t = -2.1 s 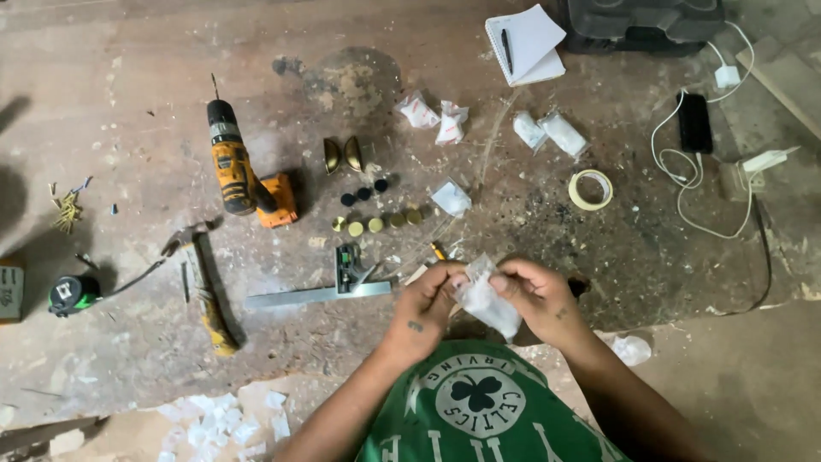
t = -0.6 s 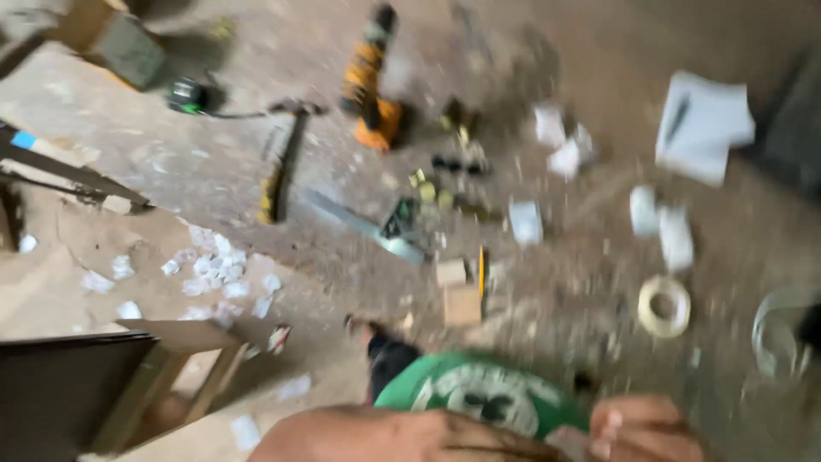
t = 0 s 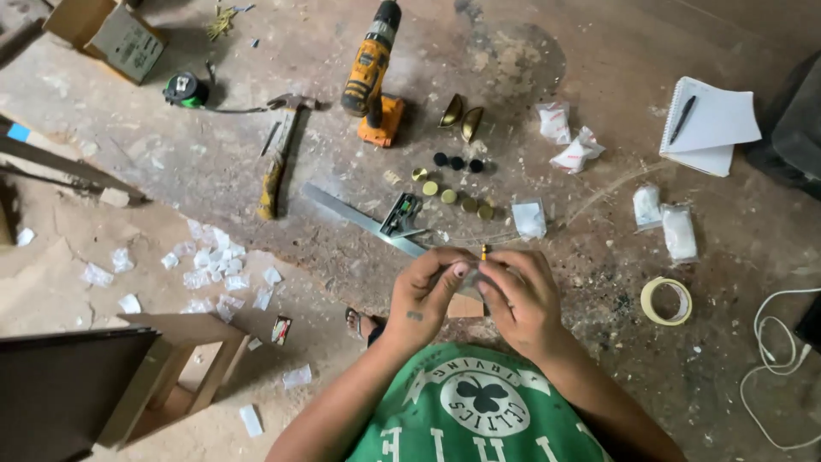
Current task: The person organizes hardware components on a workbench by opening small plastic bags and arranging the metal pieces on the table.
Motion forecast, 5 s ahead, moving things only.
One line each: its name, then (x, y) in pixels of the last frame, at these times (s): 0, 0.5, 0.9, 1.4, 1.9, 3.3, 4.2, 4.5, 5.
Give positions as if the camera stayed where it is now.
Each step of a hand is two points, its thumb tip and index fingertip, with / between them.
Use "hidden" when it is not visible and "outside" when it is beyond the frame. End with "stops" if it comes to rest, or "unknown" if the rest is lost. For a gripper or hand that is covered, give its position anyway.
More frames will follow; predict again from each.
clear plastic bag: (470, 282) (439, 308) (438, 269) (434, 285) (447, 277) (451, 235) (452, 220) (442, 231) (459, 221)
left hand: (465, 262)/(478, 263) (441, 284)/(441, 284) (434, 268)/(434, 253) (436, 268)/(435, 271) (443, 267)/(446, 257) (440, 220)/(447, 222) (437, 209)/(441, 221) (444, 209)/(450, 212) (446, 225)/(447, 227)
right hand: (484, 278)/(479, 260) (450, 295)/(441, 292) (444, 259)/(444, 265) (451, 279)/(448, 283) (452, 284)/(463, 275) (442, 254)/(447, 241) (438, 241)/(433, 239) (433, 254)/(432, 261) (446, 238)/(446, 241)

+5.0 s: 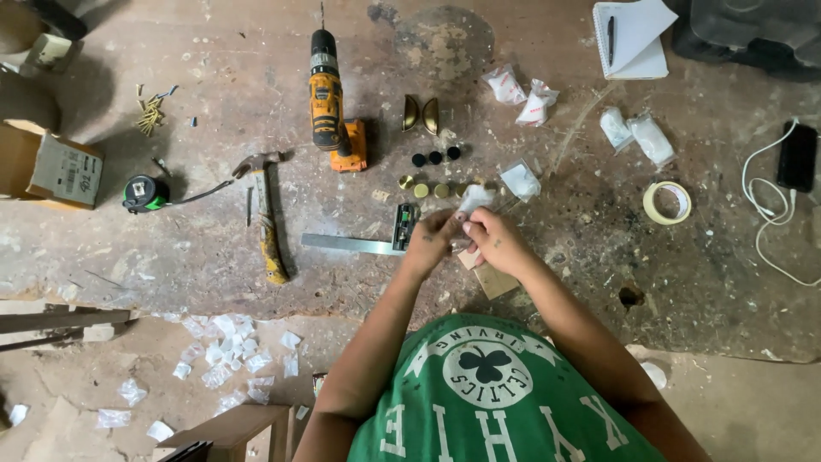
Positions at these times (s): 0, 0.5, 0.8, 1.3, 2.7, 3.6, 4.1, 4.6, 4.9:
clear plastic bag: (471, 205) (449, 217) (462, 218) (441, 245) hidden hidden hidden hidden hidden
white foam wrapper: hidden hidden hidden hidden (476, 248) (531, 246) (500, 190) (481, 150) (466, 164)
brass cup pull handle: hidden hidden hidden hidden hidden (476, 197) (471, 146) (456, 119) (456, 109)
left hand: (462, 214)/(460, 216) (430, 206)/(441, 214) (445, 222)/(452, 219) (429, 221)/(434, 229) (464, 231)/(468, 224) (471, 192)/(481, 173) (459, 147)/(456, 135) (403, 205)/(400, 196) (457, 197)/(429, 170)
right hand: (465, 226)/(465, 229) (456, 248)/(452, 252) (454, 224)/(455, 226) (440, 263)/(439, 250) (502, 260)/(497, 256) (518, 189)/(518, 190) (478, 145)/(482, 144) (463, 112)/(463, 112) (465, 106)/(462, 131)

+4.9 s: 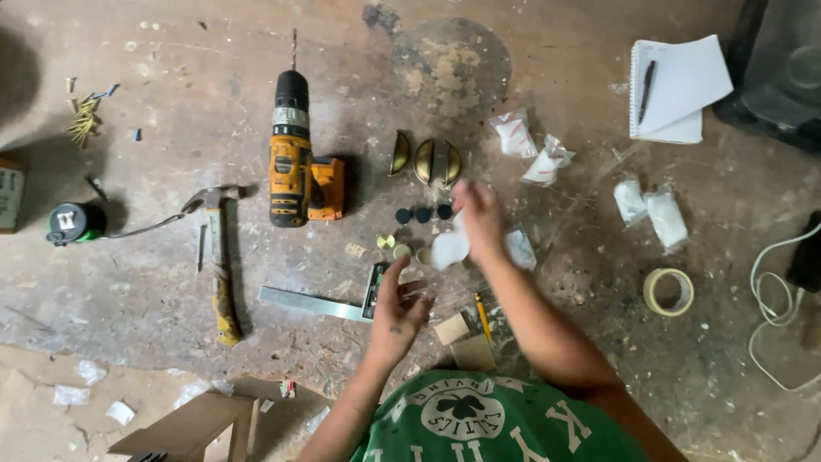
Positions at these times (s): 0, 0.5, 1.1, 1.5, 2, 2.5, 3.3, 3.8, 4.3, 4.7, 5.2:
white foam wrapper: (450, 246) (216, 380) hidden hidden hidden hidden hidden hidden hidden hidden hidden
small plastic bag with red print: (548, 160) (534, 168) (503, 313) (539, 341) (542, 345) (524, 360) (459, 362) (474, 344) (506, 334) (506, 336) (496, 384)
left hand: (433, 297)/(405, 254) (217, 390)/(201, 391) (508, 329)/(497, 302) (535, 358)/(531, 337) (537, 357)/(538, 356) (516, 364)/(516, 366) (451, 338)/(448, 337) (456, 345)/(457, 333) (467, 344)/(464, 338) (455, 299)/(479, 313) (467, 308)/(483, 301)
right hand: (458, 181)/(451, 202) (531, 151)/(546, 160) (516, 305)/(514, 307) (551, 332)/(545, 330) (546, 352)/(545, 336) (528, 354)/(532, 356) (467, 374)/(473, 383) (497, 339)/(471, 337) (546, 332)/(533, 331) (523, 329)/(527, 337) (494, 330)/(498, 327)

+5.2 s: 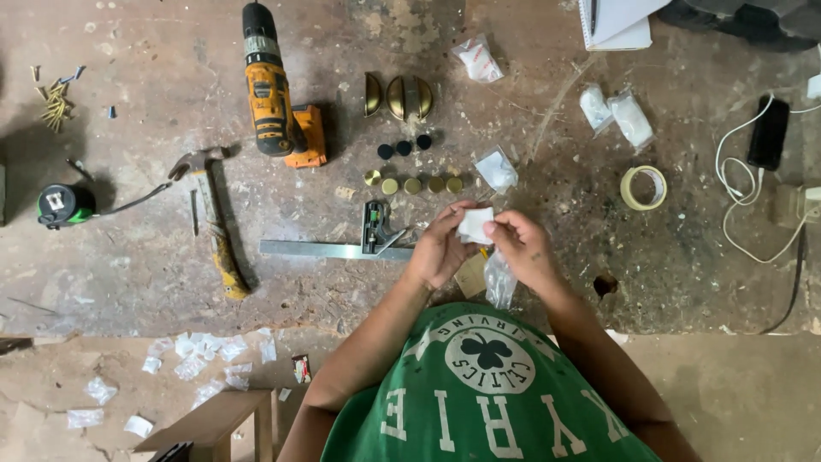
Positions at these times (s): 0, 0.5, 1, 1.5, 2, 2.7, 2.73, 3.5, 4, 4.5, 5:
small plastic bag with red print: (500, 278) (521, 284) (515, 284) (505, 292) (498, 285) (547, 274) (548, 280) hidden hidden hidden hidden
white foam sleeve: (476, 226) (487, 236) (506, 246) (490, 251) (458, 216) (523, 216) (527, 220) (524, 285) (510, 267) stops
round brass knob: hidden hidden hidden hidden hidden (432, 236) (424, 233) (352, 170) (349, 180) (350, 175) (350, 172)
left hand: (462, 211)/(476, 204) (456, 222)/(466, 217) (505, 242)/(502, 232) (522, 237)/(516, 222) (453, 217)/(465, 211) (425, 226)/(441, 209) (417, 225)/(432, 209) (361, 178)/(348, 178) (355, 185)/(349, 185) (360, 185)/(348, 180) (369, 189)/(368, 168)
right hand: (490, 227)/(493, 226) (505, 223)/(509, 228) (511, 224)/(482, 242) (493, 218)/(472, 221) (452, 242)/(469, 224) (550, 206)/(554, 209) (554, 211)/(558, 213) (545, 276)/(548, 282) (531, 256)/(533, 262) stops

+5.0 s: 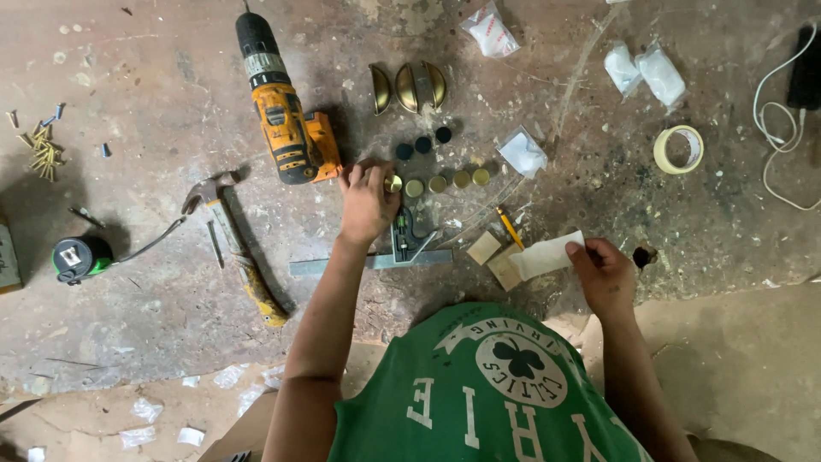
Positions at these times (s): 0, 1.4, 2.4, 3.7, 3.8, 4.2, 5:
white foam sleeve: (548, 255) (235, 387) hidden hidden hidden hidden hidden
small plastic bag with red print: (489, 31) (489, 31) (520, 225) (456, 283) (460, 286) (468, 305) (558, 399)
left hand: (393, 193)/(390, 172) (339, 381)/(299, 399) (529, 240)/(525, 248) (445, 360)/(448, 354) (449, 371)/(453, 366) (454, 386)/(461, 374) (584, 440)/(578, 441)
right hand: (573, 245)/(575, 248) (513, 86)/(520, 72) (571, 211)/(567, 214) (457, 346)/(458, 339) (461, 343)/(462, 338) (478, 359)/(469, 341) (602, 438)/(606, 429)

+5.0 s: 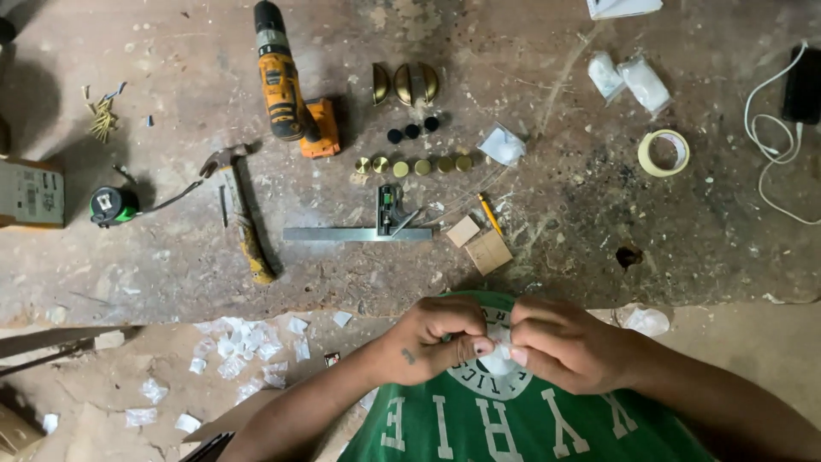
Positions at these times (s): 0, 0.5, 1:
small plastic bag with red print: (499, 349) (500, 308) (512, 367)
left hand: (491, 349)/(486, 351) (497, 312)/(500, 303) (504, 358)/(495, 372)
right hand: (513, 356)/(522, 354) (505, 300)/(504, 284) (530, 375)/(541, 365)

